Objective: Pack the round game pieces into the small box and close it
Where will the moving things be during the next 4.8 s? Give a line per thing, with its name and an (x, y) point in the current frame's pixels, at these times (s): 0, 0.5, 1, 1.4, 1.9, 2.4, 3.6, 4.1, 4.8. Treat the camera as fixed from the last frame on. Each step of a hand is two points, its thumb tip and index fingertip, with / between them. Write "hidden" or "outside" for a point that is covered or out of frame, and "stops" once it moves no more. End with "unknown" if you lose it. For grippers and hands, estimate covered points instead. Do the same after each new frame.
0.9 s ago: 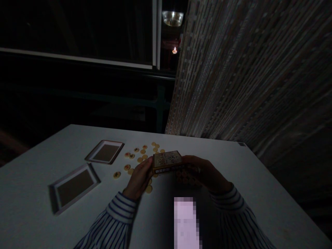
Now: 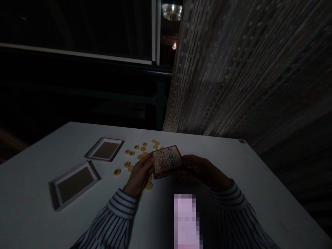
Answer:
printed chess box lid: (167, 161) (168, 162) (170, 163) (171, 163) (173, 163) (175, 166) (176, 156) (178, 156) (182, 155)
left hand: (154, 160)/(154, 153) (155, 161)/(153, 152) (157, 162)/(155, 151) (159, 163)/(154, 151) (160, 164)/(154, 151) (158, 161)/(156, 157) (158, 162)/(157, 157) (162, 165)/(161, 157) (171, 172)/(166, 156)
right hand: (187, 170)/(179, 160) (187, 171)/(180, 165) (189, 174)/(186, 165) (190, 176)/(188, 167) (192, 173)/(189, 166) (197, 171)/(193, 163) (189, 177)/(192, 160) (189, 177)/(191, 159) (198, 174)/(194, 160)

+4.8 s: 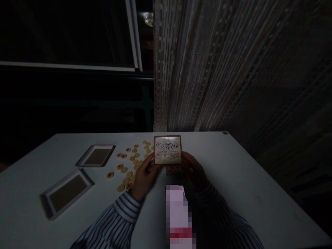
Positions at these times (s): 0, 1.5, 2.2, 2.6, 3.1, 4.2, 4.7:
printed chess box lid: (168, 150) (177, 151) (178, 154) (178, 155) (178, 155) (176, 150) (177, 151)
left hand: (160, 166)/(155, 153) (168, 164)/(165, 155) (167, 163)/(165, 155) (166, 163)/(165, 154) (164, 161)/(164, 154) (162, 158)/(162, 151) (163, 158)/(163, 151)
right hand: (182, 164)/(179, 152) (190, 166)/(188, 154) (190, 163)/(189, 153) (190, 163)/(188, 152) (190, 160)/(189, 150) (189, 153)/(187, 144) (190, 153)/(188, 144)

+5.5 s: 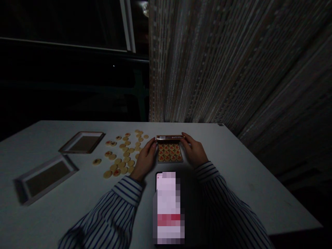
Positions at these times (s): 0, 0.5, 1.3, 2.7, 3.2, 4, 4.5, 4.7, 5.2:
printed chess box lid: (169, 138) (169, 141) (169, 145) (170, 150) stops
left hand: (155, 145)/(155, 138) (155, 145)/(156, 139) (158, 148)/(158, 142) (162, 161)/(161, 154) (161, 163)/(161, 156) (163, 180)/(162, 155) (160, 161)/(163, 153) (160, 161)/(162, 154) (160, 162)/(162, 155)
right hand: (183, 140)/(181, 133) (183, 142)/(181, 135) (183, 149)/(181, 141) (185, 159)/(180, 153) (184, 160)/(180, 156) (183, 164)/(180, 157) stops

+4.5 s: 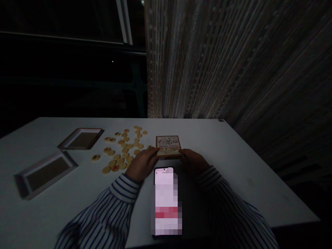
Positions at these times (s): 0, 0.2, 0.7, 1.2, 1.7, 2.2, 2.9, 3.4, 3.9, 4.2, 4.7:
left hand: (158, 157)/(162, 149) (158, 157)/(161, 150) (158, 157)/(161, 151) (159, 157)/(162, 152) (161, 152)/(162, 146) (164, 146)/(162, 145) (167, 145)/(168, 139) (166, 146)/(166, 141) (160, 154)/(163, 149) (164, 151)/(165, 147) (164, 146)/(163, 141)
right hand: (182, 158)/(178, 151) (182, 157)/(178, 151) (181, 158)/(178, 152) (180, 157)/(179, 152) (181, 156)/(178, 152) (180, 152)/(177, 147) (174, 145)/(172, 138) (178, 146)/(177, 140) (180, 149)/(177, 144) (183, 148)/(180, 144) (184, 147)/(180, 145)

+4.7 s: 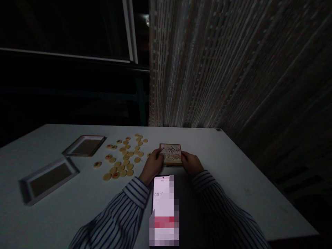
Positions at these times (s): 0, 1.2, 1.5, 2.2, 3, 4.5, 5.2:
printed chess box lid: (171, 154) (171, 153) (171, 153) (173, 154) (172, 154) (201, 144) (204, 142)
small box base filled with round pieces: hidden hidden hidden (173, 166) (173, 167) (202, 154) (205, 150)
left hand: (163, 154)/(163, 149) (164, 154)/(162, 149) (165, 154)/(162, 148) (166, 155)/(165, 148) (163, 150)/(166, 150) (193, 140)/(192, 142) (197, 139)/(197, 141)
right hand: (182, 156)/(179, 153) (183, 155)/(179, 152) (183, 155)/(179, 152) (184, 151)/(182, 150) (184, 151)/(182, 150) (210, 142)/(210, 142) (212, 141)/(211, 141)

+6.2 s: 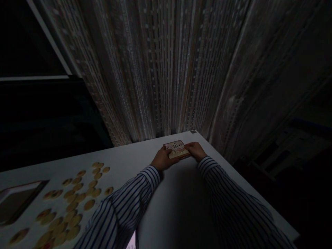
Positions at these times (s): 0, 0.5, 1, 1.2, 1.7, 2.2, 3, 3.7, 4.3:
right hand: (184, 148)/(183, 148) (185, 147)/(184, 147) (184, 150)/(182, 146) (184, 150)/(182, 146) (180, 149)/(178, 142) (180, 149)/(178, 142) (180, 154)/(178, 146) (184, 160)/(180, 150) (185, 159)/(179, 150)

